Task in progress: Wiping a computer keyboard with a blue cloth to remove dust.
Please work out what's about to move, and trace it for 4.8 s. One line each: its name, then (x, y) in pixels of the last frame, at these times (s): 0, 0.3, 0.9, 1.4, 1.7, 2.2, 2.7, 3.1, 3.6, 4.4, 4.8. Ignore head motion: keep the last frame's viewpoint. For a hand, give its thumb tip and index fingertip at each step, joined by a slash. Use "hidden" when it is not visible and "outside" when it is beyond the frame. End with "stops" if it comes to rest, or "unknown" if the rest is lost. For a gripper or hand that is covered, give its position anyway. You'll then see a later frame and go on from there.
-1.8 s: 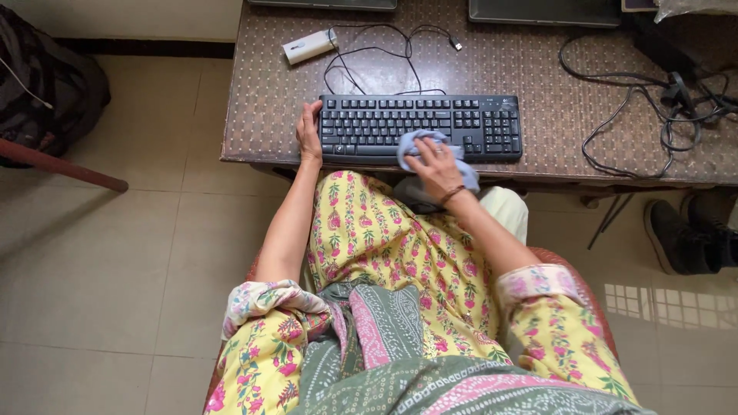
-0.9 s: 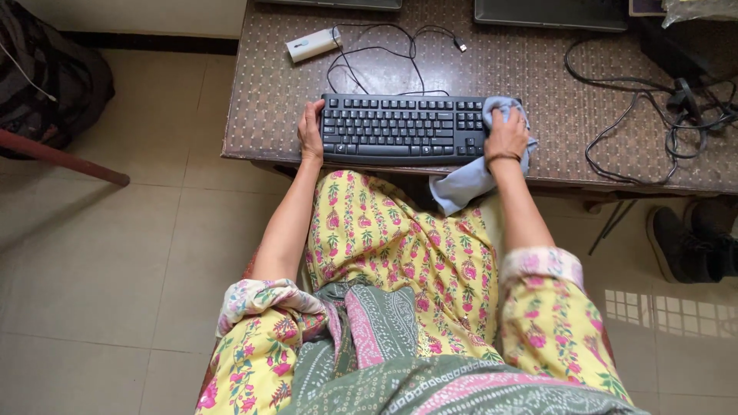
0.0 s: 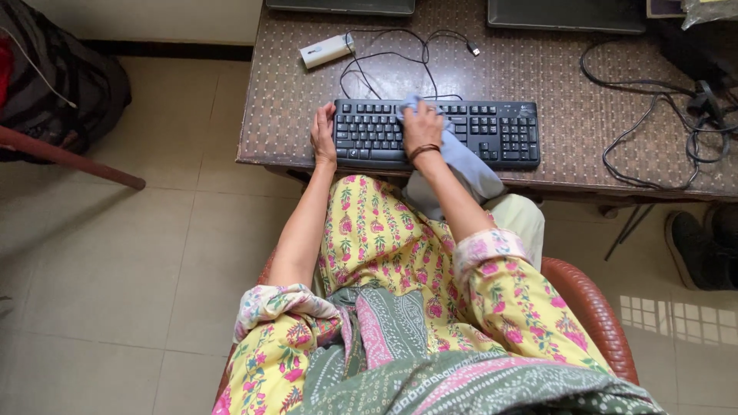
light blue cloth: (455, 165) (415, 157) (394, 154) (502, 166) (497, 171) (484, 170) (476, 163) (484, 176) (465, 175) (458, 172) (451, 166)
left hand: (317, 110)/(330, 103) (320, 108)/(329, 100) (321, 109)/(325, 101) (320, 111)/(329, 104) (321, 112)/(329, 106) (325, 115)/(332, 108) (326, 115)/(333, 109) stops
right hand: (413, 120)/(408, 109) (352, 123)/(348, 114) (372, 114)/(360, 104) (525, 124)/(514, 110) (519, 130)/(514, 115) (482, 124)/(479, 110) (458, 114)/(468, 101) (454, 154)/(470, 134) (423, 160)/(437, 135) (438, 136)/(445, 119) (427, 141)/(426, 132)

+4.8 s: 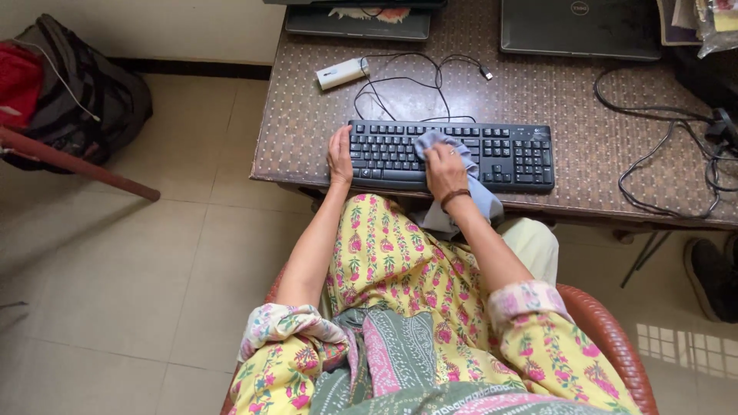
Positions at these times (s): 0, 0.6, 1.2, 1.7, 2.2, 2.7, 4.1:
light blue cloth: (459, 181) (445, 182) (506, 197) (509, 189) (510, 191) (514, 208) (518, 209)
right hand: (435, 156)/(435, 148) (430, 174)/(430, 157) (538, 159)/(545, 145) (525, 140)/(532, 125) (529, 150)/(525, 136) (555, 172)/(552, 159) (534, 188)/(524, 177)

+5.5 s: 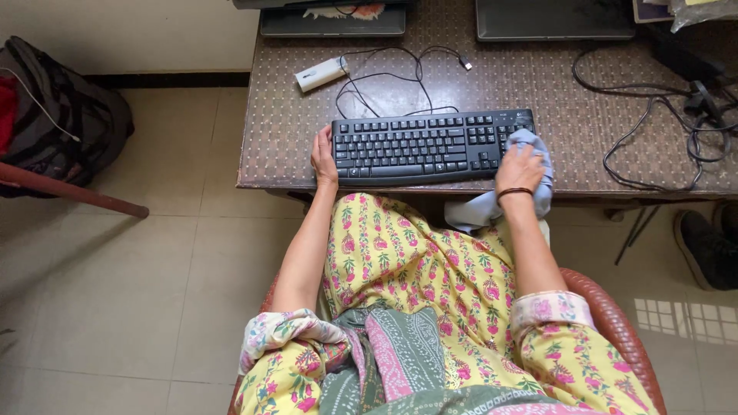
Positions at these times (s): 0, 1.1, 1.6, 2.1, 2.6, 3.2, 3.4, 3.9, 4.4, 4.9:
light blue cloth: (507, 187) (462, 159) (410, 167) (409, 161) (414, 162) (401, 167) (398, 171) (487, 170) (415, 163) (412, 163)
right hand: (509, 155)/(513, 148) (464, 121)/(465, 99) (349, 146)/(335, 132) (357, 141)/(340, 130) (397, 153)/(374, 143) (364, 150)/(358, 124) (354, 153)/(344, 137) (516, 125)/(516, 111) (388, 145)/(387, 125) (407, 137)/(394, 118)

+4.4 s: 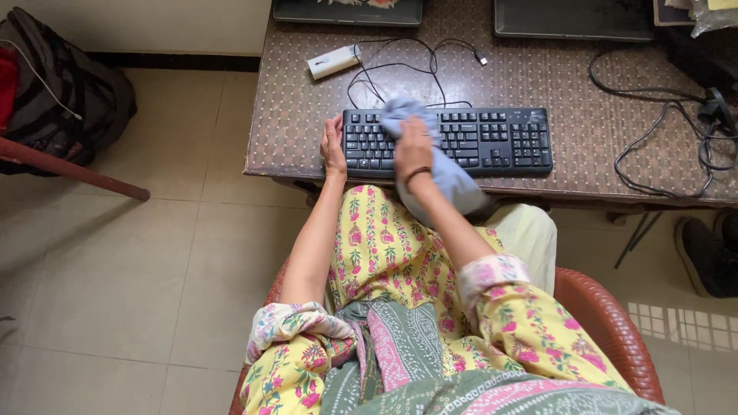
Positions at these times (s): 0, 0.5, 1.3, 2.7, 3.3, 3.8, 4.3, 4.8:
light blue cloth: (429, 161) (426, 161) (395, 156) (429, 162) (396, 167) (431, 168) (468, 175) (388, 170)
right hand: (403, 141)/(404, 121) (423, 134)/(410, 114) (366, 153)/(369, 120) (412, 160)/(413, 137) (353, 158)/(343, 140) (439, 136)/(430, 122) (481, 146)/(481, 129) (382, 163)/(366, 147)

